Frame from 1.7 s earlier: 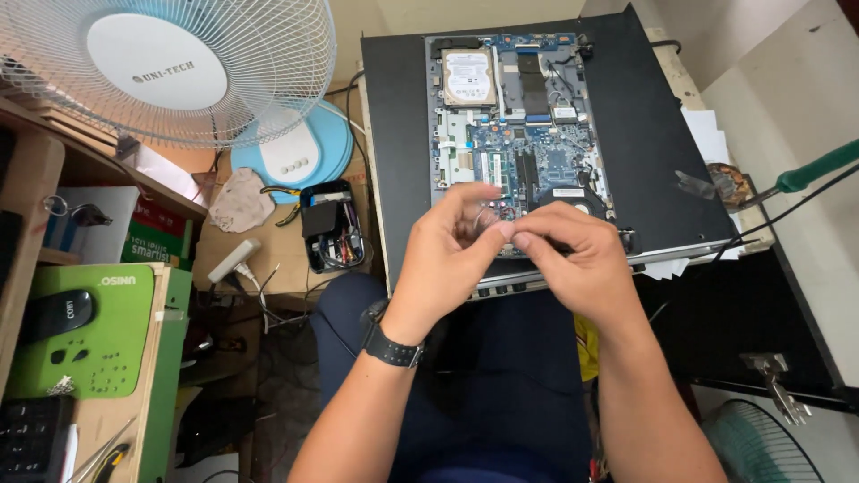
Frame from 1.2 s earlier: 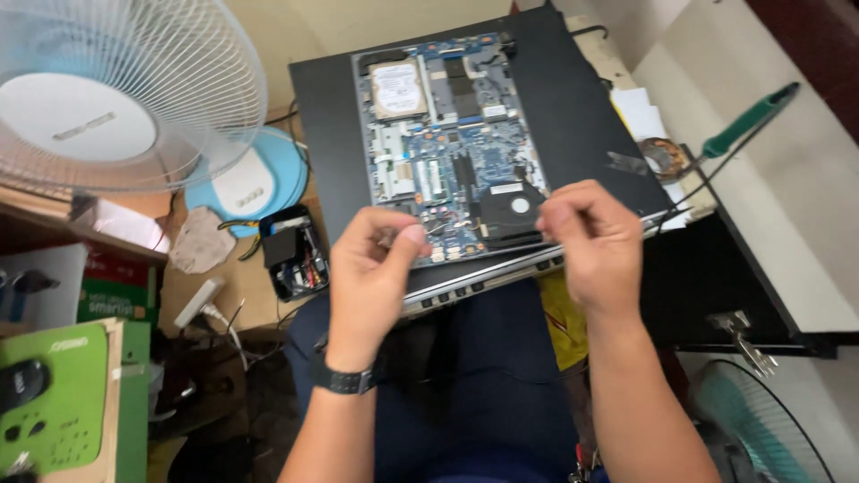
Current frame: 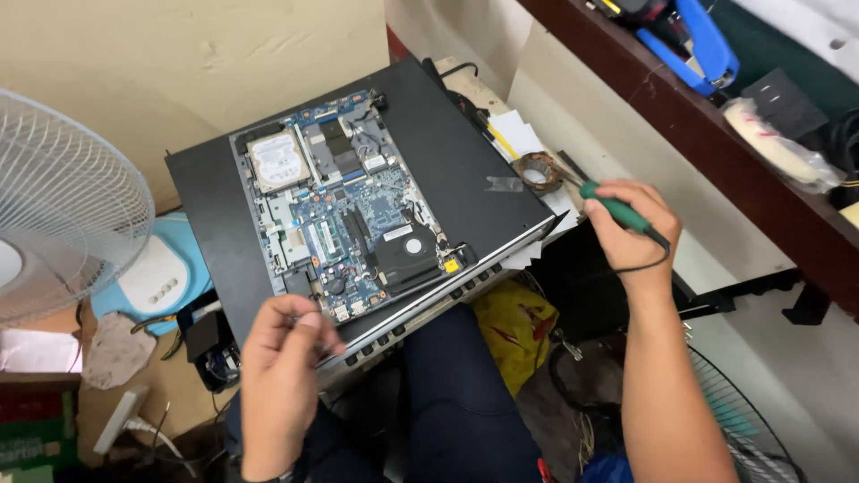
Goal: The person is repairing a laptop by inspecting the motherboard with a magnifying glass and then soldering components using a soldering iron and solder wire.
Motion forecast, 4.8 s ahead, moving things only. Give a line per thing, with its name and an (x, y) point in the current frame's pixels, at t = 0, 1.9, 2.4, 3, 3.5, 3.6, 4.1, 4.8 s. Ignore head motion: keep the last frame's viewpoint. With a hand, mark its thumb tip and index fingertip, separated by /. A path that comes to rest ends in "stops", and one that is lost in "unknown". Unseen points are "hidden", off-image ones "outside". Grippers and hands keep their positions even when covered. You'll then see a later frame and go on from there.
green-handled soldering iron: (600, 197) hidden (488, 266) (432, 286) (413, 298) (406, 301) (450, 257) (451, 260)
small coil of solder wire: (302, 326) hidden (242, 368) (353, 354) (353, 360) (349, 364) (278, 364) (282, 313)
left hand: (314, 318)/(317, 315) (161, 366)/(179, 343) (239, 336)/(242, 332) (378, 345)/(378, 336) (376, 351)/(377, 343) (373, 351)/(377, 354) (285, 351)/(299, 359) (286, 320)/(289, 327)

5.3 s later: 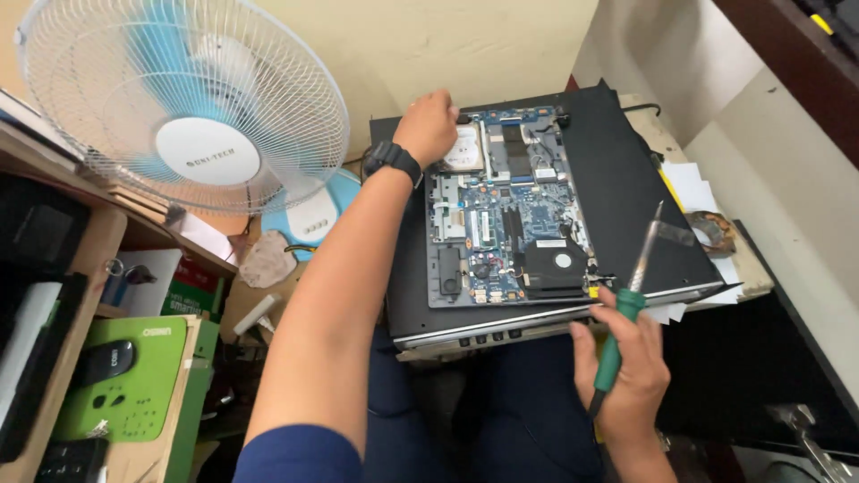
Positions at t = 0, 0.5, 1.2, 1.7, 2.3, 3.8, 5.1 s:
green-handled soldering iron: (628, 303) (599, 306) (632, 246) (622, 209) (578, 283) (492, 298) (295, 237)
opened laptop with exposed motherboard: (507, 208) (509, 212) (496, 240) (497, 246) (481, 258) stops
small coil of solder wire: hidden hidden hidden hidden (435, 359) (298, 341) (230, 334)
thin black wire with stripped end: hidden hidden hidden hidden hidden (329, 312) (261, 319)
left hand: (453, 107)/(446, 115) (441, 118)/(433, 124) (386, 198)/(375, 204) (387, 270)/(380, 275) (427, 336)/(438, 339) (323, 326)/(319, 336) (252, 315)/(252, 310)
right hand: (575, 326)/(588, 311) (550, 344)/(564, 321) (585, 277)/(600, 266) (589, 243)/(592, 232) (546, 325)/(550, 311) (457, 335)/(471, 328) (272, 302)/(288, 277)

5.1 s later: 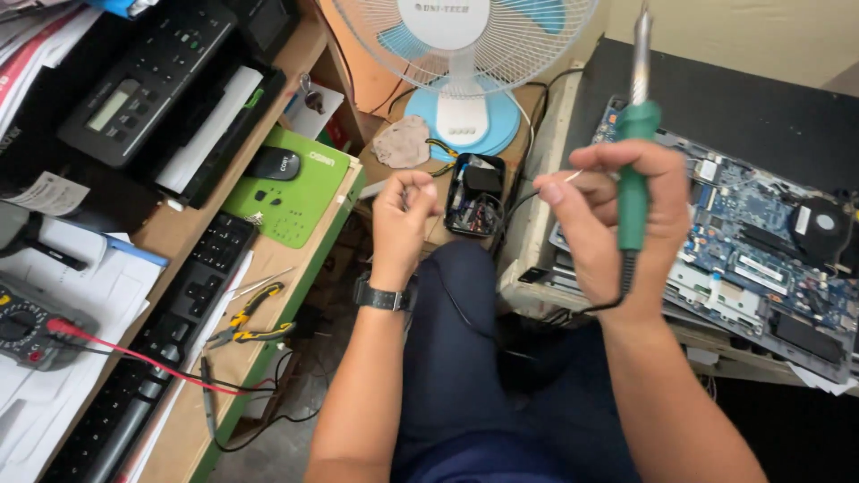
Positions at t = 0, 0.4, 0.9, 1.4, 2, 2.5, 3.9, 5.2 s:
green-handled soldering iron: (638, 123) (676, 86) outside (837, 114) (749, 134) (720, 174) outside outside
small coil of solder wire: (407, 199) (472, 211) hidden hidden hidden (462, 292) (731, 240) (739, 234)
thin black wire with stripped end: (534, 193) (529, 194) (633, 218) (643, 213) (624, 214) (602, 253) (758, 255) (763, 235)
left hand: (433, 191)/(434, 186) (486, 207)/(486, 208) (460, 196)/(466, 189) (483, 195)/(465, 209) (478, 185)/(471, 199) (476, 292)/(464, 298) (724, 203)/(724, 239) (738, 218)/(723, 234)
right hand: (550, 182)/(601, 162) (562, 168)/(641, 140) (687, 186)/(828, 156) (699, 180)/(793, 160) (652, 193)/(713, 167) (624, 232)/(682, 205) (769, 258)/(824, 252) outside

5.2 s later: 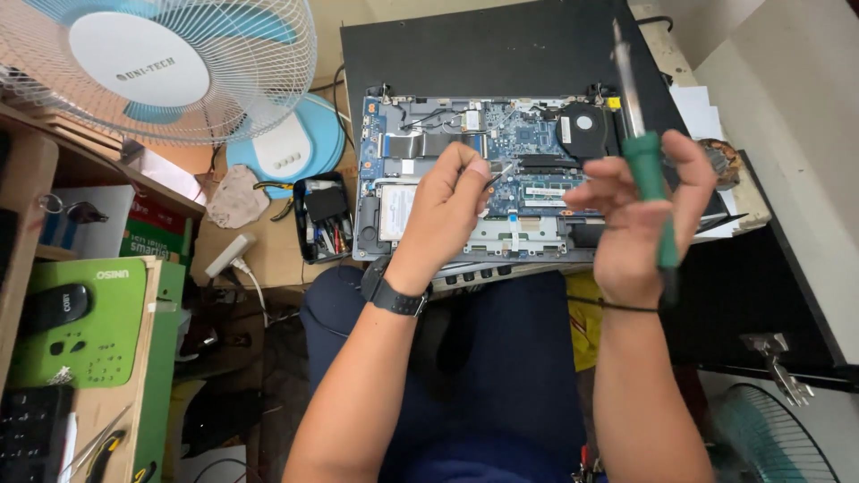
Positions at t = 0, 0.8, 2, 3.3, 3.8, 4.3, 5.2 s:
green-handled soldering iron: (642, 152) (634, 198) (534, 186) (482, 198) (474, 202) (505, 194) (489, 219)
small coil of solder wire: (490, 178) (448, 187) (389, 237) (415, 255) (421, 257) (397, 262) (389, 266)
thin black wire with stripped end: (507, 170) hidden (422, 226) (423, 249) stops
left hand: (481, 164)/(478, 184) (445, 171)/(439, 198) (403, 225)/(402, 244) (405, 251)/(421, 269) (408, 248)/(421, 269) (410, 245)/(419, 265) (411, 246)/(414, 260)
right hand: (662, 199)/(651, 149) (629, 220)/(653, 196) (531, 210)/(527, 196) (452, 252)/(472, 220) (441, 254)/(464, 216) (455, 241)/(486, 212) (447, 244)/(460, 241)

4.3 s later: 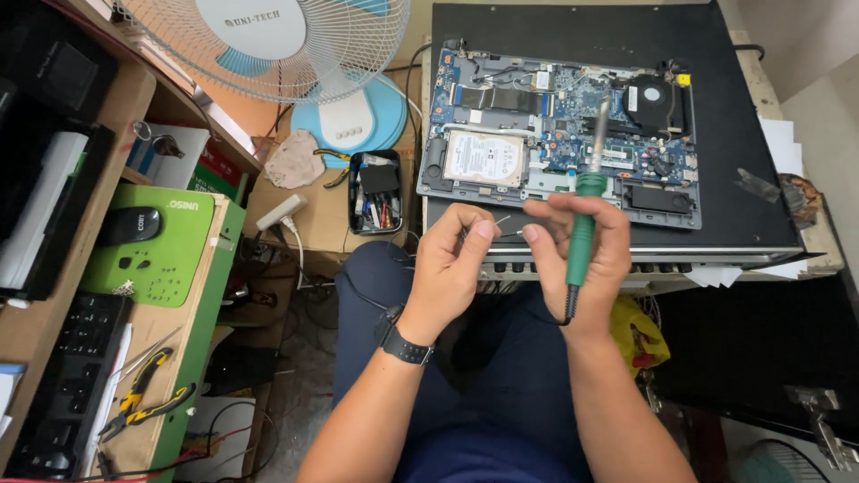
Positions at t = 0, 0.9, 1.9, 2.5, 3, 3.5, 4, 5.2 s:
green-handled soldering iron: (591, 186) (571, 208) (620, 229) (603, 244) (588, 245) (583, 246) (598, 238) (584, 249)
small coil of solder wire: (470, 235) (459, 239) (415, 215) (420, 218) stops
thin black wire with stripped end: (501, 223) (500, 229) (456, 205) (459, 210) stops
left hand: (488, 220)/(490, 242) (483, 224)/(483, 238) (436, 199)/(436, 214) (444, 205)/(442, 218) stops
right hand: (528, 225)/(567, 201) (521, 227)/(539, 225) (644, 235)/(630, 222) (620, 249)/(626, 237) (600, 251)/(610, 241) (592, 256)/(607, 243) (611, 258)/(614, 230) (595, 261)/(598, 240)

